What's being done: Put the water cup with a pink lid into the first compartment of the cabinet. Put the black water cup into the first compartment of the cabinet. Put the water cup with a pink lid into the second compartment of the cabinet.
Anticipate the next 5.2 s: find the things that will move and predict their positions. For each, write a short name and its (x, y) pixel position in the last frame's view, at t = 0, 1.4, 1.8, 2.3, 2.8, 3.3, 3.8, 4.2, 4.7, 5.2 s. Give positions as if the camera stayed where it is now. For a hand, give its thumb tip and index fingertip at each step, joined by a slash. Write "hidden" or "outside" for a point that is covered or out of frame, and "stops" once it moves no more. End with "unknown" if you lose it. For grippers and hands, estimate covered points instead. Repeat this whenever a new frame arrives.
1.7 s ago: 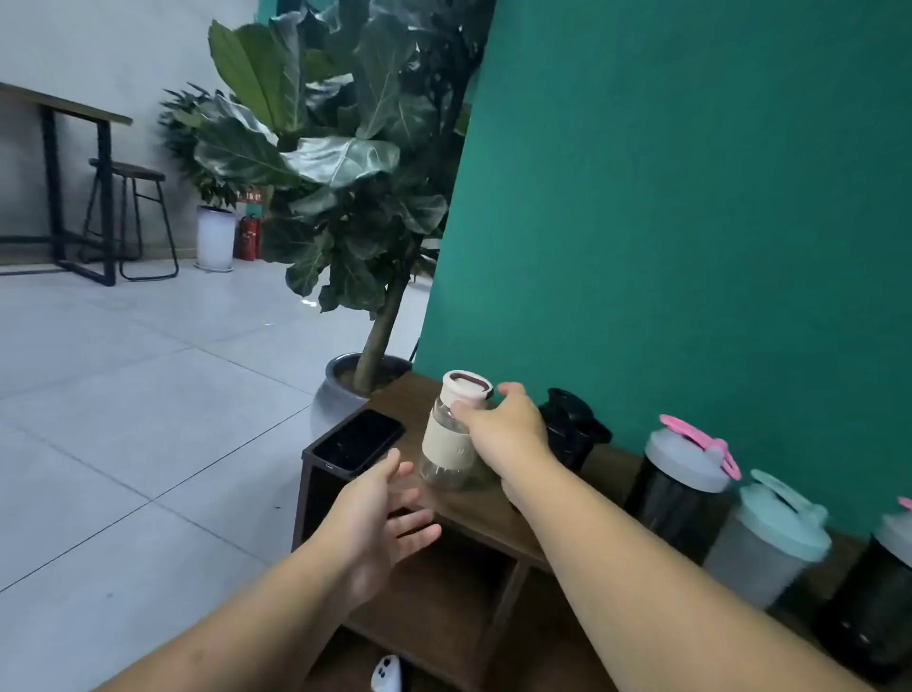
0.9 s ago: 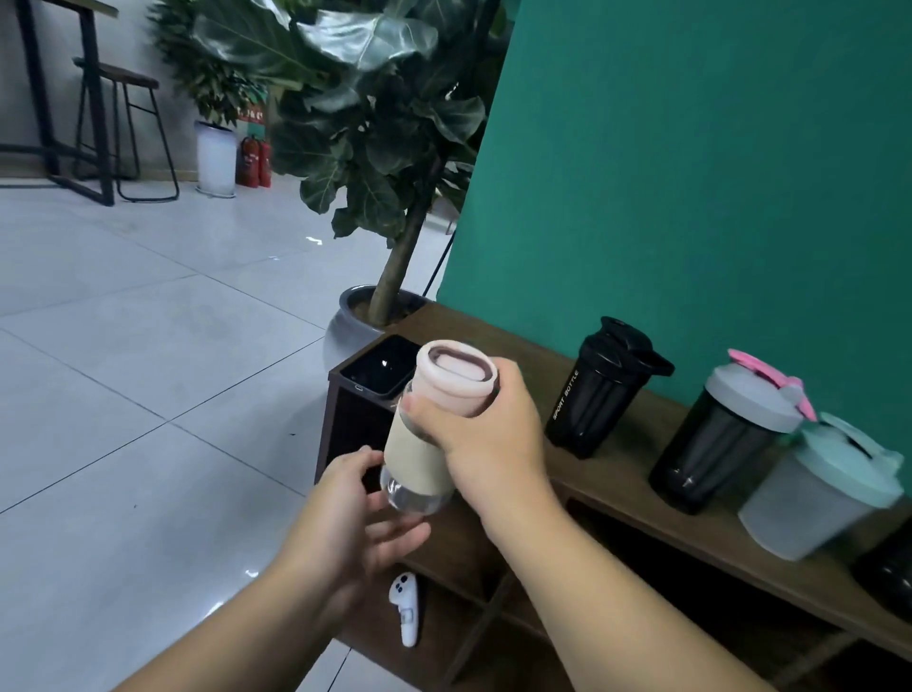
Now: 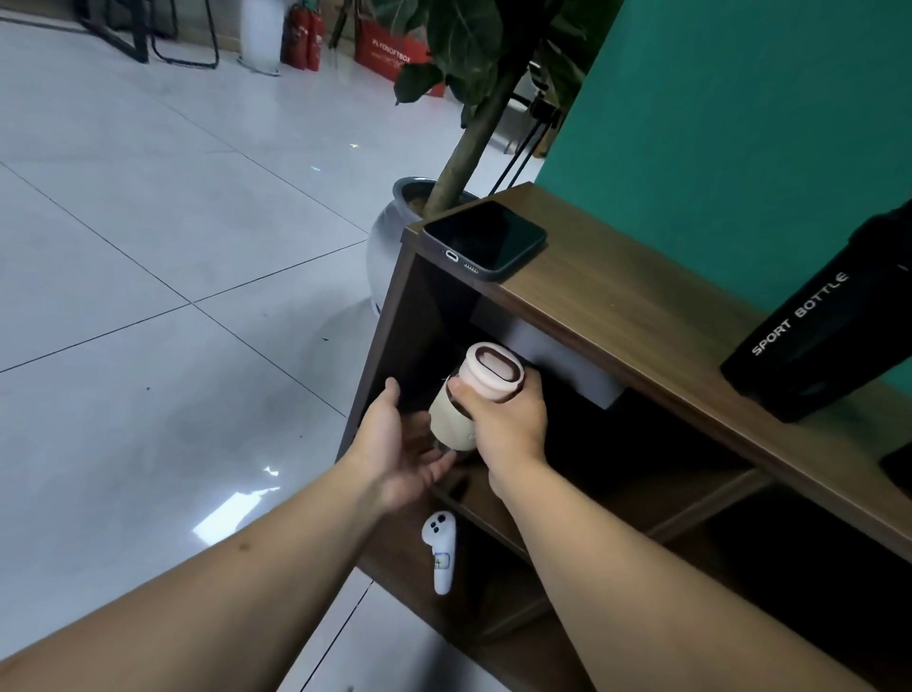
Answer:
black sport shaker bottle: (826, 321) (791, 320) (800, 304) (549, 479) (546, 436) (542, 427) (565, 446) (570, 452) stops
left hand: (398, 378)/(448, 414) (873, 273)/(824, 311) (839, 298)/(790, 331) (518, 487)/(543, 523) (502, 424)/(532, 452) (500, 413)/(523, 441) (573, 481)/(598, 509) outside outside outside
right hand: (448, 380)/(494, 364) outside outside (604, 492)/(677, 418) (551, 427)/(600, 401) (545, 418)/(585, 399) (618, 471)/(657, 424) outside outside outside

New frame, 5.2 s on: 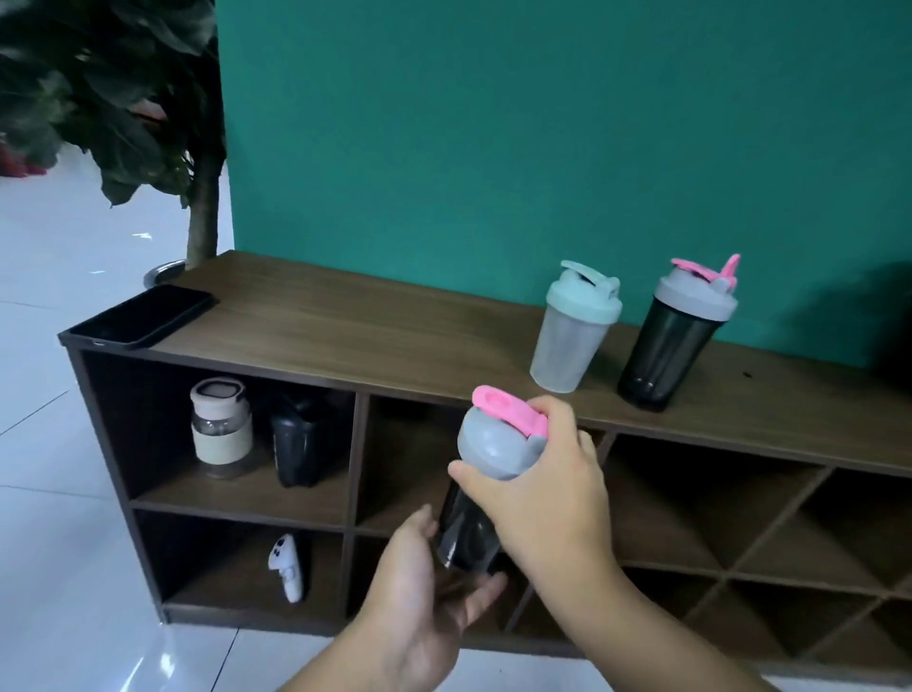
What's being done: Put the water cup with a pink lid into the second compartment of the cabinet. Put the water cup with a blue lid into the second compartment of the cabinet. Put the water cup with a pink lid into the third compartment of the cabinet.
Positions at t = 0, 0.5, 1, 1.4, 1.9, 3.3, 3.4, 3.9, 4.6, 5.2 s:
dark shaker with gray and pink lid: (483, 478) (451, 456) (429, 441) (431, 440) (425, 444) stops
frosted shaker with light blue lid: (573, 328) (573, 328) (573, 328) (573, 328) (573, 328) (506, 481) (505, 476) (498, 458) stops
left hand: (442, 515)/(471, 526) (402, 480)/(420, 493) (396, 471)/(407, 477) (419, 470)/(439, 478) (535, 422)/(547, 433) (469, 491)/(499, 509) (467, 487)/(498, 506) (460, 464)/(493, 480) (527, 468)/(561, 489) (635, 346)/(635, 368)
right hand: (448, 472)/(514, 413) (421, 455)/(466, 425) (398, 437)/(426, 431) (415, 450)/(451, 418) (566, 337)/(610, 294) (490, 487)/(524, 444) (489, 477)/(523, 439) (482, 456)/(515, 434) (569, 463)/(572, 455) (652, 301)/(710, 265)

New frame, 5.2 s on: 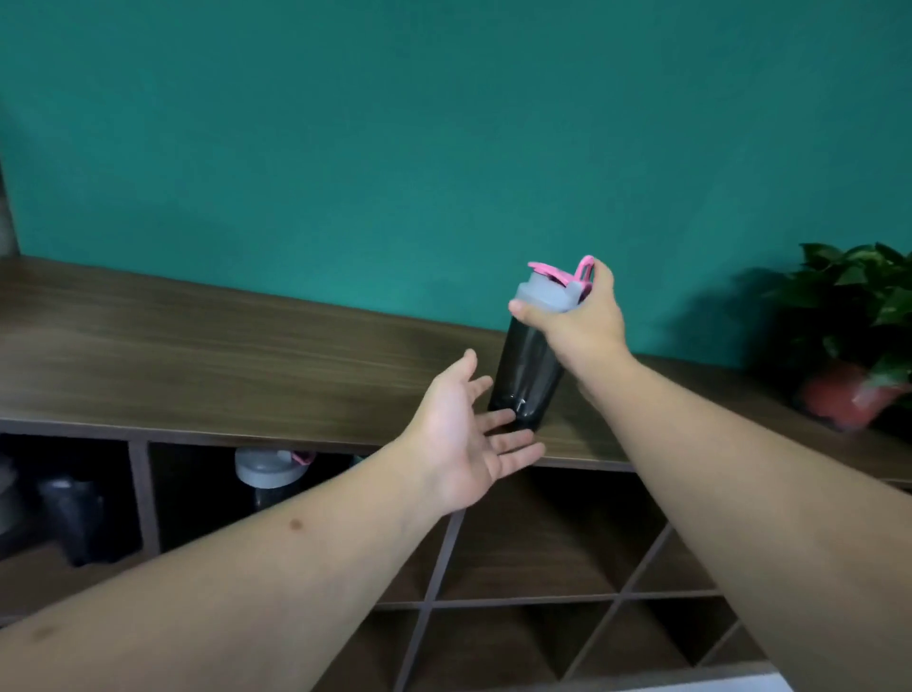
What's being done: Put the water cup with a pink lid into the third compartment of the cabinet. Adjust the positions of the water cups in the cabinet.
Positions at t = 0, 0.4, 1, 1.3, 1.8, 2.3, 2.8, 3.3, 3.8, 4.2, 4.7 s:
dark shaker with gray and pink lid: (534, 347) (574, 382) (559, 568) (538, 514) (533, 493) (533, 490) (535, 491) (534, 495) (531, 497) stops
left hand: (483, 361)/(495, 385) (546, 423)/(566, 445) (514, 565)/(539, 591) (506, 517)/(535, 537) (503, 490)/(529, 509) (511, 518)/(522, 537) (472, 616)/(491, 640) (518, 502)/(522, 510) (511, 501)/(523, 510) (365, 565)/(399, 584) (333, 490)/(371, 493)
right hand: (508, 308)/(570, 268) (554, 363)/(620, 297) (544, 558)/(590, 518) (524, 512)/(561, 485) (518, 486)/(553, 470) (514, 520)/(566, 485) (509, 525)/(543, 504) (512, 531)/(540, 503) (508, 533)/(545, 506) (414, 588)/(424, 567) (356, 517)/(410, 478)

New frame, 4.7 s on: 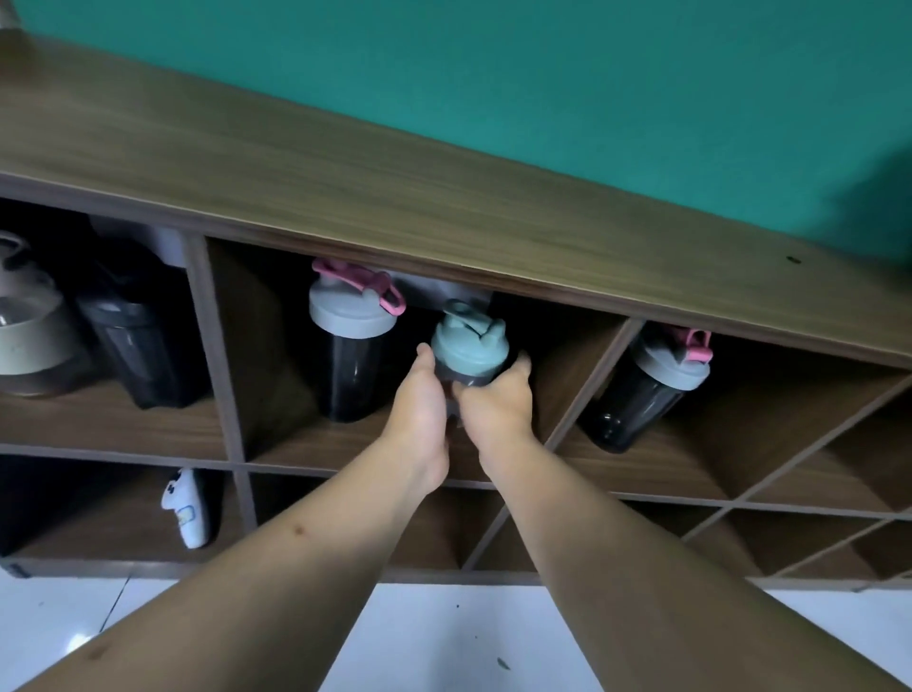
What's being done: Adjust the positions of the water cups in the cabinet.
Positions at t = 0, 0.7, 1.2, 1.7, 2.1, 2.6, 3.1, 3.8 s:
black sport shaker bottle: (140, 328) (140, 328) (140, 328) (140, 328) (140, 328) (140, 328) (150, 321) (156, 316)
left hand: (429, 347)/(472, 357) (414, 347)/(447, 350) (307, 364)/(341, 356) (294, 344)/(335, 335) (292, 338)/(344, 328) (48, 405)/(151, 425) (33, 328)/(117, 325) (39, 333)/(122, 323)
right hand: (448, 386)/(507, 351) (439, 386)/(482, 358) (374, 407)/(410, 374) (344, 399)/(378, 327) (335, 395)/(379, 329) (173, 490)/(152, 460) (109, 396)/(188, 315) (131, 402)/(191, 315)

